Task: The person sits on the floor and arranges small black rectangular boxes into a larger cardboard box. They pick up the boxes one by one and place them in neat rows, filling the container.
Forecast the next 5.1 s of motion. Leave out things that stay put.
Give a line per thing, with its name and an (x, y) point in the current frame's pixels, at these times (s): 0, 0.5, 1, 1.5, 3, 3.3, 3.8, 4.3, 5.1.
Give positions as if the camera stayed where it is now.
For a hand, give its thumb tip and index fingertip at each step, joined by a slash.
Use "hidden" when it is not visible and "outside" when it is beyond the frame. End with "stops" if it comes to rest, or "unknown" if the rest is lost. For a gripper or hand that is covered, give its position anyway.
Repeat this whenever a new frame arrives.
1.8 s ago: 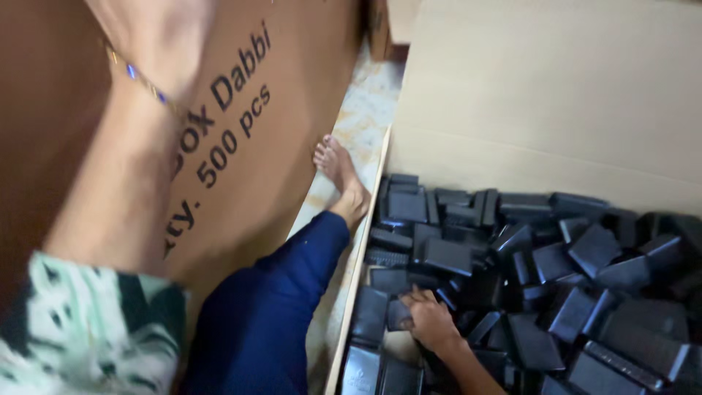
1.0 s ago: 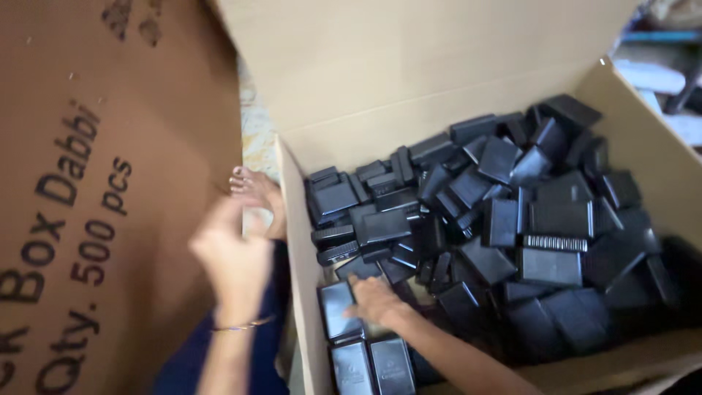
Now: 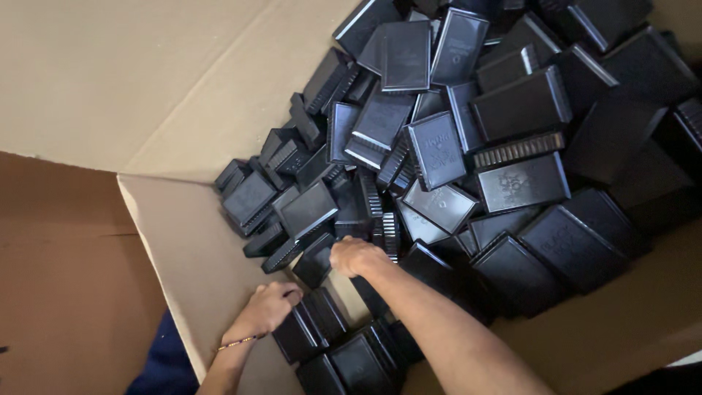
black rectangular plastic box: (308, 208) (308, 208) (308, 208) (308, 208) (245, 263) (228, 290) stops
black rectangular plastic box: (315, 260) (315, 260) (315, 260) (315, 260) (315, 260) (347, 261) (355, 280) (319, 305) (305, 350)
black rectangular plastic box: (370, 296) (350, 301) (332, 305) hidden hidden hidden hidden hidden hidden
left hand: (299, 294)/(301, 294) (320, 290)/(312, 286) (118, 273)/(115, 246) (141, 248)/(139, 233) (171, 239)/(171, 224) (181, 230)/(181, 222) (186, 231)/(182, 220) (174, 234)/(168, 222) (194, 220)/(191, 210)
right hand: (344, 262)/(344, 257) (366, 283)/(363, 277) (353, 282)/(331, 267) (380, 258)/(366, 247) (354, 211)/(300, 193) (363, 277)/(344, 231) (348, 236)/(323, 211) (347, 255)/(334, 234) (351, 236)/(342, 231)

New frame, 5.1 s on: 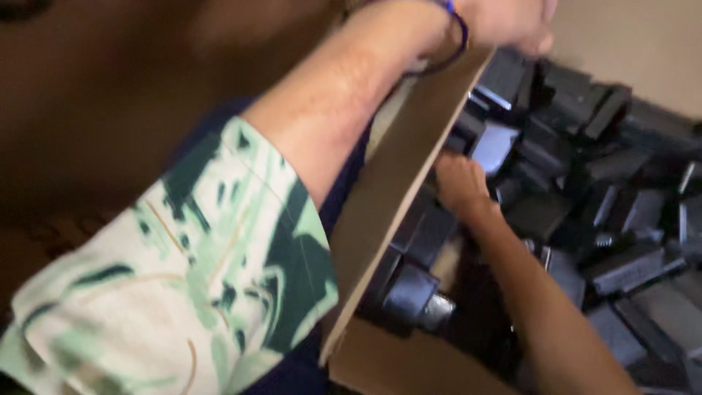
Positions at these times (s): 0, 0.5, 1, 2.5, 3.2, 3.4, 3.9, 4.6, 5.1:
black rectangular plastic box: hidden (490, 174) hidden hidden (616, 174) (619, 150) (616, 144) (584, 137) (572, 142)
left hand: (542, 49)/(540, 32) (530, 44)/(528, 29) (516, 39)/(525, 27) (459, 221)/(468, 210) (570, 151)/(596, 93) (576, 137)/(587, 89) (585, 122)/(583, 89) (577, 124)/(562, 109) (582, 123)/(564, 110)
right hand: (435, 178)/(433, 165) (500, 181)/(528, 147) (497, 216)/(489, 215) (462, 244)/(462, 230) (435, 288)/(441, 278) (426, 290)/(441, 249) (451, 326)/(457, 283) (463, 298)/(460, 266) (507, 275)/(489, 248)

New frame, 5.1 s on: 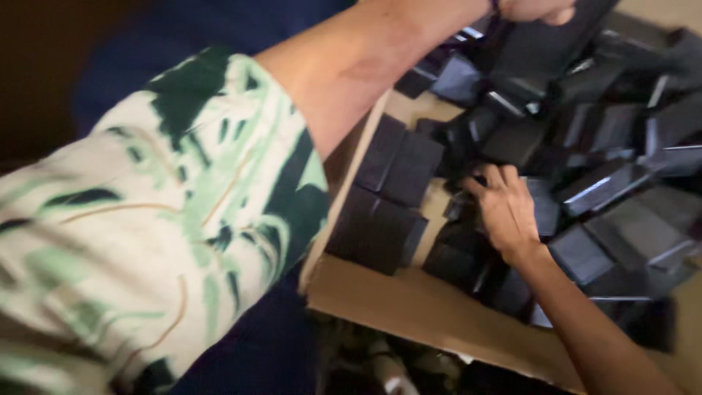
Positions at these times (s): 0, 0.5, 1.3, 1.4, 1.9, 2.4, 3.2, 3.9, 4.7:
black rectangular plastic box: (543, 44) (559, 26) (556, 60) (531, 115) (419, 252) stops
left hand: (555, 40)/(538, 27) (551, 27)/(530, 21) (545, 52)/(563, 13) (524, 98)/(554, 54) (450, 215)/(450, 209) (442, 162)/(439, 160) (524, 260)/(605, 133) (399, 168)/(417, 77) (406, 136)/(415, 118)
right hand: (485, 207)/(468, 183) (423, 237)/(436, 215) (430, 253)/(444, 211) (444, 245)/(449, 210) (445, 233)/(443, 220) (424, 239)/(445, 200) (559, 274)/outside (436, 206)/(503, 124) (441, 215)/(464, 172)

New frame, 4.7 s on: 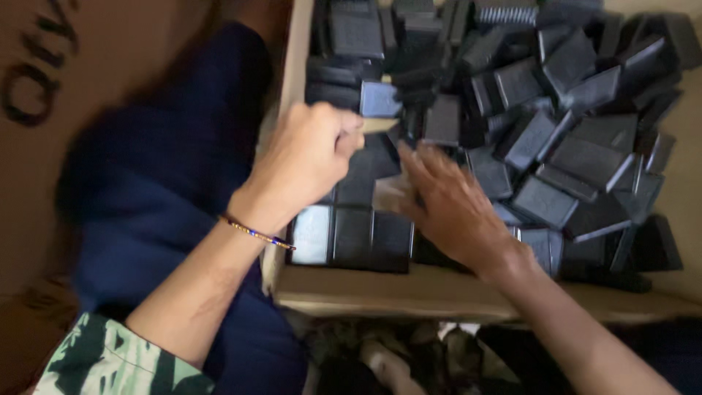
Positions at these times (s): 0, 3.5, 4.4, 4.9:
black rectangular plastic box: hidden (424, 147) (417, 149) (452, 120)
right hand: (396, 205)/(406, 163) (426, 164)/(420, 123) (435, 154)/(405, 131) (465, 126)/(465, 86)

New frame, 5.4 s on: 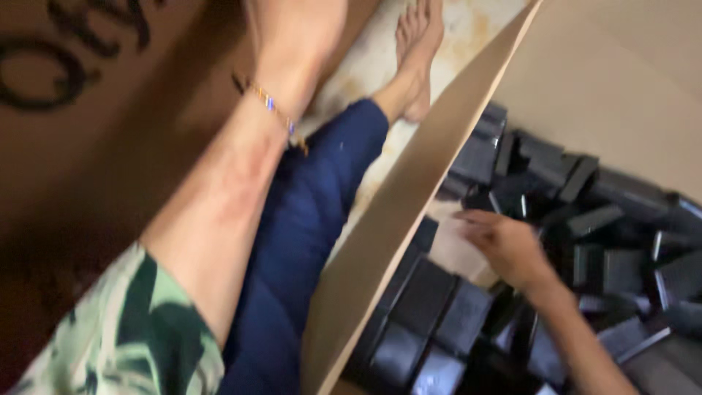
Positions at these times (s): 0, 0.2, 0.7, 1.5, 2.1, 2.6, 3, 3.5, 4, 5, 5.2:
black rectangular plastic box: hidden hidden hidden hidden hidden hidden (484, 154) (463, 212) hidden hidden hidden
left hand: outside (441, 1)/outside outside outside (324, 13)/outside outside outside outside outside outside outside
right hand: (462, 238)/(460, 222) (413, 224)/(416, 212) (417, 217)/(417, 220) (424, 229)/(423, 211) (521, 158)/(538, 140) (455, 192)/(460, 189) (473, 157)/(490, 140) (470, 190)/(471, 198) (441, 234)/(439, 190) (443, 179)/(452, 166) (446, 167)/(456, 159)

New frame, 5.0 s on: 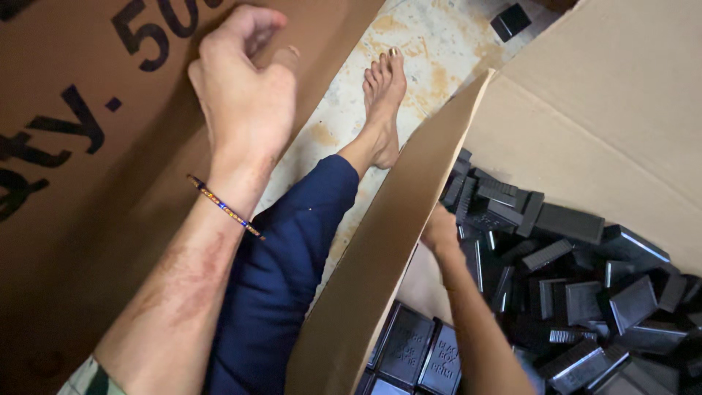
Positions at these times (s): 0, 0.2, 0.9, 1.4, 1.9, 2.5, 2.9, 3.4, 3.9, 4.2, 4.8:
black rectangular plastic box: hidden hidden (495, 157) (483, 22) (395, 38) (352, 46) (339, 39) outside outside (402, 54) (540, 141)
left hand: (287, 50)/(278, 22) (287, 52)/(278, 24) (417, 110)/(404, 30) (504, 78)/outside unknown
right hand: (412, 214)/(420, 200) (414, 203)/(423, 195) (475, 178)/(517, 145) (521, 117)/(514, 105) (416, 150)/(438, 144) (432, 173)/(444, 170) (435, 189)/(460, 174) (453, 184)/(460, 190) (440, 164)/(448, 166) (463, 144)/(461, 145) (572, 160)/(533, 118)

